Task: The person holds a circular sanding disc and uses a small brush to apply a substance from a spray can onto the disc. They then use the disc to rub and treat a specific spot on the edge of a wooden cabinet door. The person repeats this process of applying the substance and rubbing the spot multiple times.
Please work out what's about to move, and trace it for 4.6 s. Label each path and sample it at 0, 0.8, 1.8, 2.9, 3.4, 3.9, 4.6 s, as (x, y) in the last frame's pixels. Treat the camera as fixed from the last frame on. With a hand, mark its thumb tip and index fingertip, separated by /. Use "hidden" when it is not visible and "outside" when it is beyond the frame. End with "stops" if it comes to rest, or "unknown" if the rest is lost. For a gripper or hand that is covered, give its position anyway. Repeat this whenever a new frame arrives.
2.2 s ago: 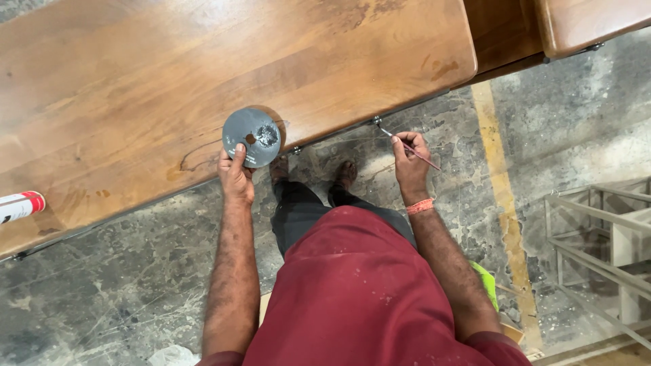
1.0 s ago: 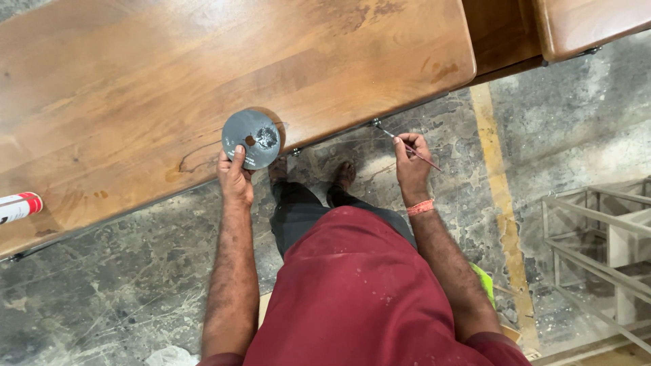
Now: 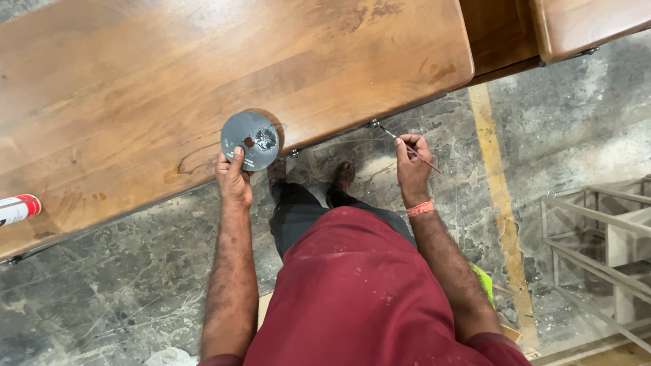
gray circular sanding disc: (249, 140) (252, 141) (163, 199) outside (249, 108) (550, 161) outside
small thin paintbrush: (409, 148) (409, 146) (169, 207) outside (241, 125) (530, 167) outside
white and red spray can: (8, 211) (8, 211) (8, 211) (140, 156) (457, 270) (489, 293) (615, 238)
left hand: (239, 148)/(237, 142) (240, 149)/(238, 141) (136, 217)/(139, 190) outside (218, 127)/(221, 116) (530, 157)/(536, 153) outside
right hand: (398, 139)/(400, 140) (401, 139)/(403, 139) (181, 233)/(160, 192) (35, 193)/outside (520, 274)/(544, 235) outside outside

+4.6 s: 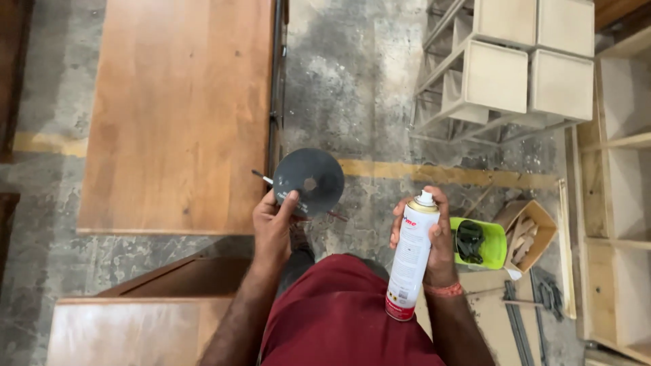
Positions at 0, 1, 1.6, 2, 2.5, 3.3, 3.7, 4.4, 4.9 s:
gray circular sanding disc: (308, 182) (433, 100) (468, 101) (465, 108) (469, 109) (289, 153) (199, 213) (200, 173) (296, 132)
small thin paintbrush: (300, 196) (423, 112) (456, 110) (454, 117) (457, 119) (288, 170) (207, 227) (212, 188) (302, 149)
white and red spray can: (412, 256) (499, 174) (493, 168) (487, 166) (491, 167) (372, 105) (222, 107) (205, 109) (205, 109)
left hand: (293, 194)/(298, 190) (424, 107)/(423, 104) (459, 107)/(457, 104) (457, 114)/(455, 111) (461, 116)/(458, 112) (287, 169)/(286, 163) (202, 233)/(200, 226) (194, 198)/(198, 188) (280, 148)/(286, 138)
right hand: (439, 223)/(429, 188) (555, 122)/(533, 95) (509, 128)/(530, 107) (493, 129)/(513, 106) (495, 135)/(515, 113) (365, 106)/(386, 65) (210, 117)/(207, 80) (242, 126)/(240, 89) (313, 156)/(304, 148)

